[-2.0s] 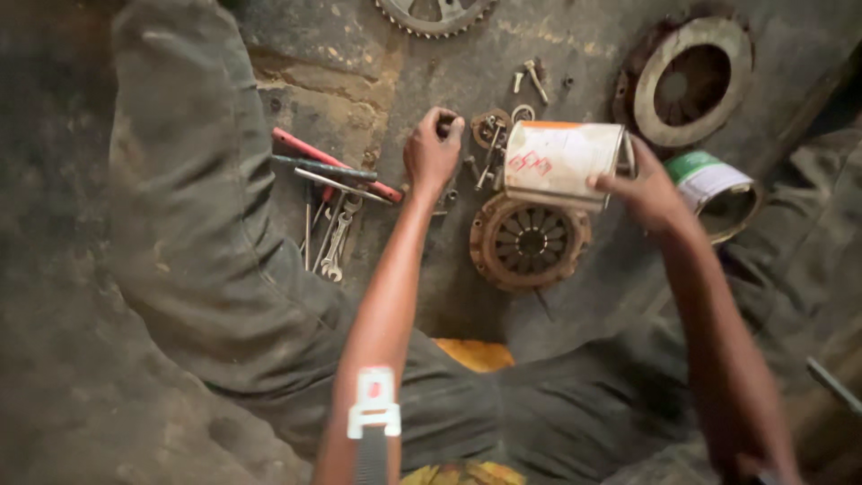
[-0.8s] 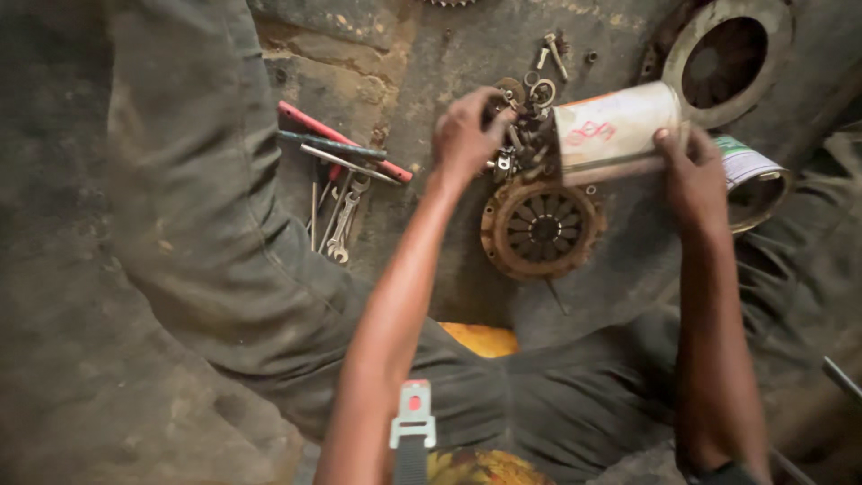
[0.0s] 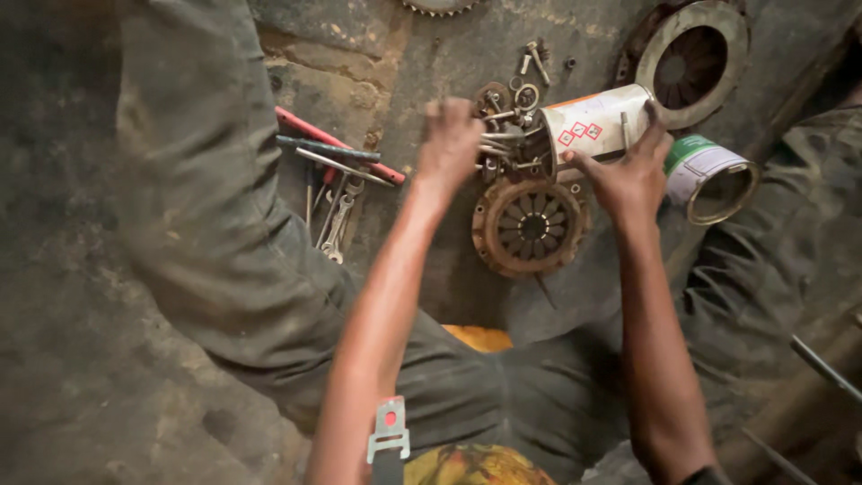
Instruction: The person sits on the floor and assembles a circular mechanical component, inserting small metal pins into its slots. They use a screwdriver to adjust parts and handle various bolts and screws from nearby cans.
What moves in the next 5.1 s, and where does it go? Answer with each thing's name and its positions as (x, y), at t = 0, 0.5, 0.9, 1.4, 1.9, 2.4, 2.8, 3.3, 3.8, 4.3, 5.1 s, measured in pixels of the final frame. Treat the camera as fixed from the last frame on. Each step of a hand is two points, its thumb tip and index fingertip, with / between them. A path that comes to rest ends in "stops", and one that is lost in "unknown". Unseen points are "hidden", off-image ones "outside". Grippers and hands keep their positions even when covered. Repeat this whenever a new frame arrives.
white and orange tin can: (597, 132) (598, 132) (604, 140) (604, 157) (613, 170) (625, 174) (625, 170) (602, 171) (553, 129) (554, 152) (604, 179)
long steel bolt: (625, 132) (629, 135) (590, 164) (630, 154) (654, 162) (667, 165) (671, 161) (620, 166) (605, 143) (570, 173) (676, 209)
heap of assorted bolts and nuts: (506, 140) (505, 139) (512, 143) (496, 142) (466, 154) (482, 155) (479, 148) (488, 138) stops
left hand: (465, 138)/(467, 127) (474, 134)/(473, 99) (515, 173)/(524, 134) (509, 158)/(515, 147) (546, 171)/(538, 141) (568, 195)/(585, 176) (549, 167)/(542, 163) (471, 100)/(477, 101) (542, 144)/(510, 116) (499, 110)/(509, 127) (589, 198)/(574, 170)
right hand: (568, 159)/(656, 105) (588, 148)/(654, 125) (546, 178)/(656, 134) (591, 197)/(649, 129) (617, 213)/(653, 138) (636, 214)/(652, 145) (642, 214)/(664, 134) (575, 208)/(644, 143) (569, 150)/(594, 151) (554, 182)/(566, 186) (644, 196)/(648, 196)

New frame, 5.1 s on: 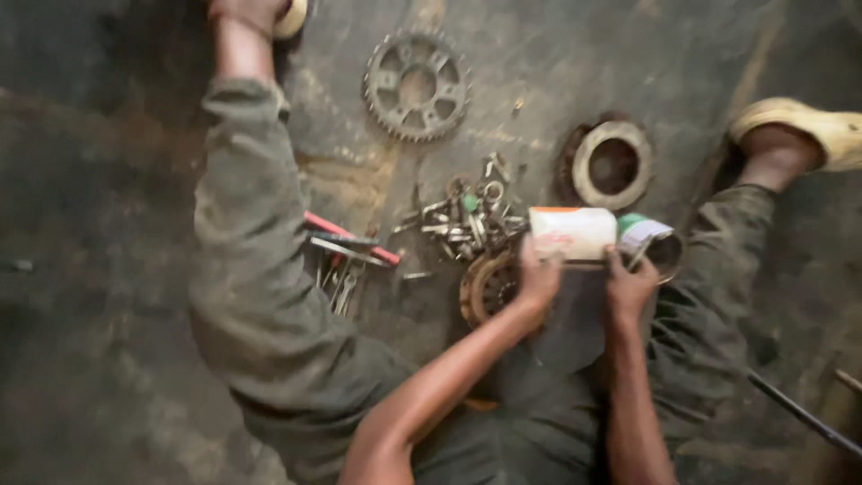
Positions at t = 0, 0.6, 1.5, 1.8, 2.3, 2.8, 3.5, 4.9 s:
white and orange tin can: (572, 234) (564, 241) (538, 223) (525, 228) (589, 231) (600, 244) (606, 247) (612, 254)
long steel bolt: (636, 256) (626, 244) (579, 264) (549, 260) (658, 264) (611, 306) hidden hidden
left hand: (561, 252)/(546, 229) (620, 299)/(560, 253) (526, 213)/(512, 203) (497, 202)/(498, 212) (602, 249)/(572, 208) (618, 320)/(603, 254) (622, 340)/(611, 271) (611, 314)/(619, 299)
right hand: (608, 246)/(611, 246) (613, 240)/(610, 240) (556, 258)/(566, 253) (530, 254)/(539, 247) (638, 251)/(636, 250) (647, 269)/(627, 264) (639, 272)/(622, 262) (628, 287)/(620, 273)

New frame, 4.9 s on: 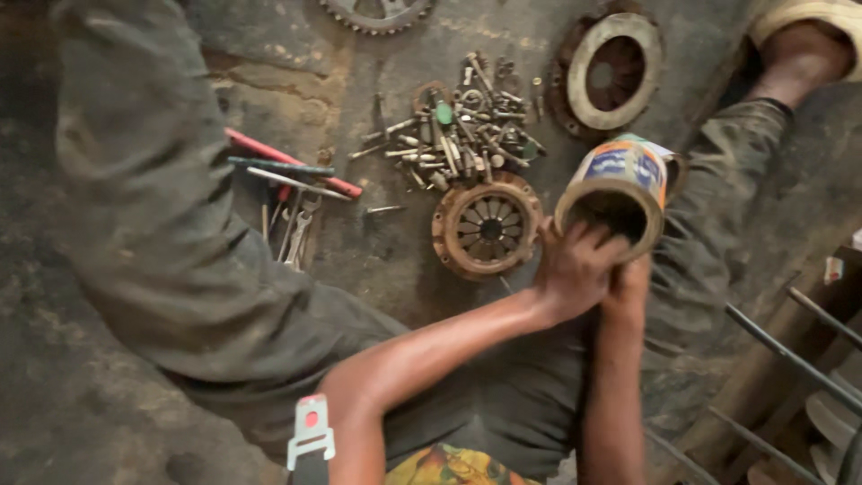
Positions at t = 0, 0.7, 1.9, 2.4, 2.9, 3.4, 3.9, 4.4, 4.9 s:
white and orange tin can: (613, 198) (613, 194) (280, 53) (286, 62) stops
long steel bolt: hidden (586, 277) (581, 233) (559, 205) (567, 197) stops
heap of assorted bolts and nuts: (461, 135) (461, 135) (461, 135) (461, 135) (461, 135) (461, 135) (461, 155) stops
large metal ring washer: hidden hidden hidden hidden hidden (378, 151) (337, 117) stops
left hand: (610, 264)/(620, 248) (573, 246)/(584, 240) (293, 106)/(284, 74) (354, 107)/(305, 56) (419, 205)/(434, 184) (369, 156)/(360, 149) (362, 155)/(339, 141) (352, 159)/(339, 153) (392, 189)/(390, 167)
right hand: (630, 230)/(622, 215) (609, 230)/(595, 225) (584, 222)/(578, 208) (546, 209)/(547, 202) (481, 212)/(485, 176) (512, 198)/(524, 179) (427, 218)/(439, 211) (434, 237)/(443, 233) (445, 222)/(447, 215)

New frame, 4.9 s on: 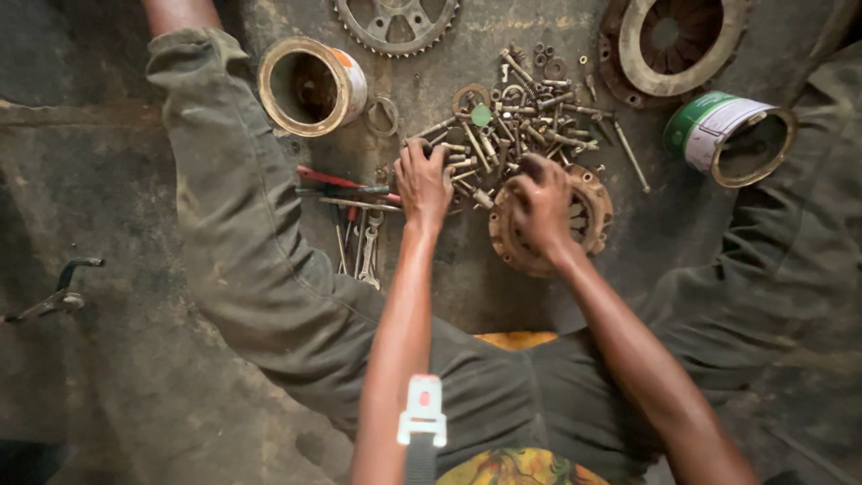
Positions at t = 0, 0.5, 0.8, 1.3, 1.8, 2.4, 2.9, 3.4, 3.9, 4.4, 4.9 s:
long steel bolt: (630, 156) (630, 156) (630, 156) (630, 156) (637, 145) (644, 133) (640, 188) (535, 278) (538, 276) (549, 259) (520, 228)
left hand: (448, 170)/(443, 149) (411, 146)/(404, 145) (402, 140)/(390, 139) (458, 172)/(442, 152) (422, 170)/(418, 161) (445, 186)/(438, 176) (459, 199)/(451, 192) (499, 248)/(505, 228) (504, 251)/(508, 229) (542, 254)/(557, 246) (516, 217)/(530, 202)
right hand: (506, 196)/(507, 189) (539, 174)/(561, 142) (537, 168)/(567, 136) (504, 194)/(501, 157) (616, 145)/(632, 113) (633, 158)/(648, 125) (642, 174)/(632, 162) (533, 292)/(531, 260) (543, 275)/(540, 257) (612, 227)/(581, 206) (567, 221)/(559, 211)

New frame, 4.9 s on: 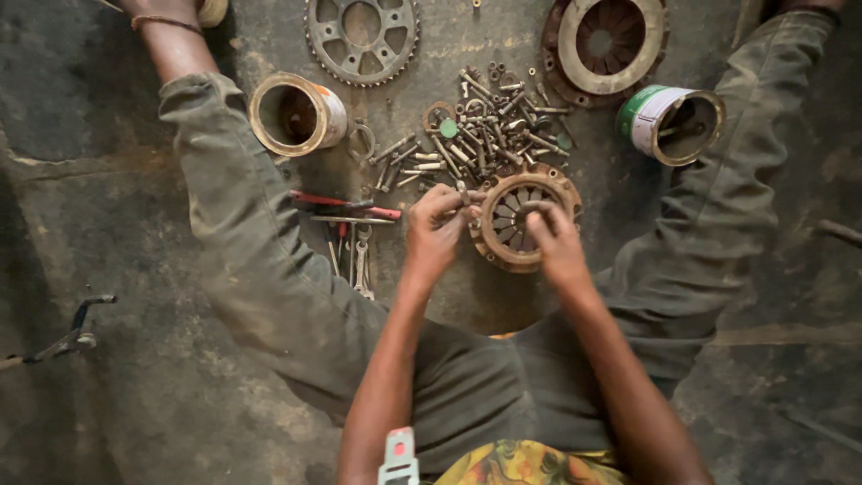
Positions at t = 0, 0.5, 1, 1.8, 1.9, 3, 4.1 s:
long steel bolt: (458, 203) (421, 188) (349, 158) (396, 160) (403, 166) (449, 183) (388, 161)
left hand: (473, 207)/(482, 192) (431, 190)/(429, 187) (360, 165)/(361, 161) (401, 175)/(402, 157) (407, 177)/(406, 159) (441, 197)/(443, 179) (384, 178)/(397, 183)
right hand: (527, 212)/(521, 205) (477, 225)/(456, 197) (512, 129)/(501, 110) (488, 72)/(492, 63) (483, 92)/(485, 83) (477, 163)/(472, 148) (501, 113)/(501, 100)

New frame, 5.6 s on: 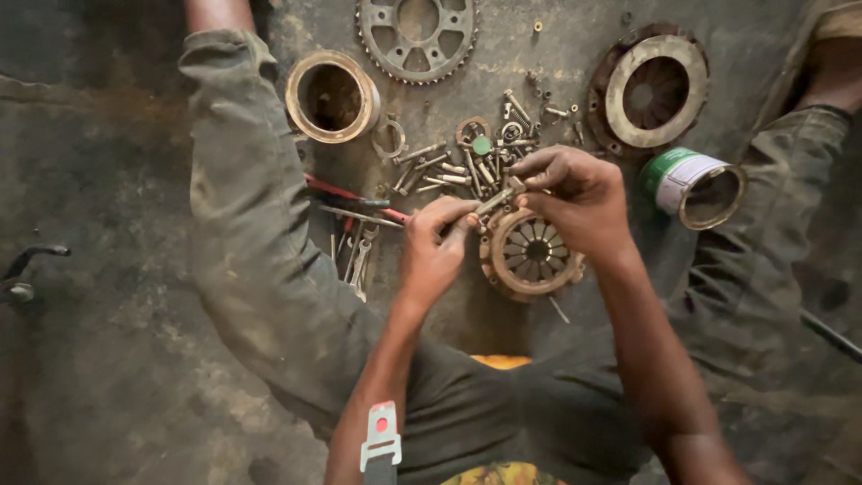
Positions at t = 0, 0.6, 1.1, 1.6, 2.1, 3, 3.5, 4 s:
long steel bolt: (488, 206) (473, 181) (502, 204) (402, 152) (371, 146) stops
heap of assorted bolts and nuts: (498, 154) (498, 154) (498, 154) (497, 152) (501, 149) (512, 155) (512, 155) (520, 155)
left hand: (467, 219)/(477, 204) (473, 212)/(476, 193) (483, 229)/(482, 220) (413, 185)/(420, 192) (393, 179)/(401, 184) (384, 180)/(394, 177) (392, 178)/(399, 179) (391, 178)/(399, 175)
right hand: (522, 200)/(534, 191) (510, 222)/(500, 177) (524, 191)/(521, 177) (500, 188)/(500, 162) (493, 187)/(480, 163) (585, 189)/(590, 177) (520, 217)/(535, 183) (543, 207)/(549, 187)

